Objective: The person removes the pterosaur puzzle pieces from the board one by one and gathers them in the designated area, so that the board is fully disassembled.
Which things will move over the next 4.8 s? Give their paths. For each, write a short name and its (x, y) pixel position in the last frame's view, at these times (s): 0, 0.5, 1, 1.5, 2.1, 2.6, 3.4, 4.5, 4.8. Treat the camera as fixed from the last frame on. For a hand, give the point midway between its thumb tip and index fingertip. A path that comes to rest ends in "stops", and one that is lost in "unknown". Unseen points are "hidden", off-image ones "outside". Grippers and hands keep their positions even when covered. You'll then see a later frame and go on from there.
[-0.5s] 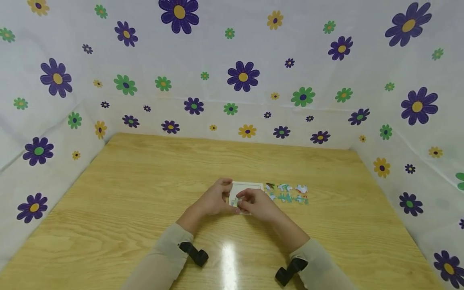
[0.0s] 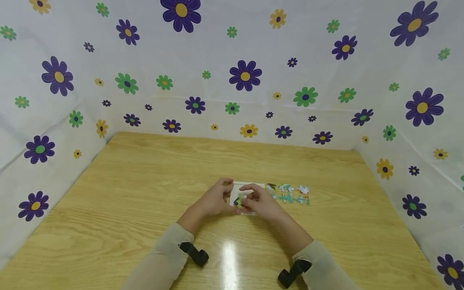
green puzzle piece with dark purple patch: (239, 202) (262, 199) (272, 209) (271, 210) hidden hidden hidden (271, 211) (271, 211)
light green and blue puzzle piece: (246, 209) (246, 209) (246, 209) (246, 209) (246, 206) (246, 206) (264, 203) (284, 211) (283, 211)
right hand: (242, 195) (265, 195) (273, 205) (272, 207) (251, 203) (251, 204) (268, 200) (289, 208) (288, 206)

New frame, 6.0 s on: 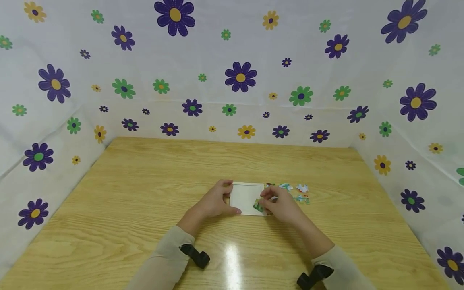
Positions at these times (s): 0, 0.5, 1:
green foliage corner puzzle piece: (259, 205) (275, 207) (298, 208)
right hand: (260, 198) (278, 198) (300, 202)

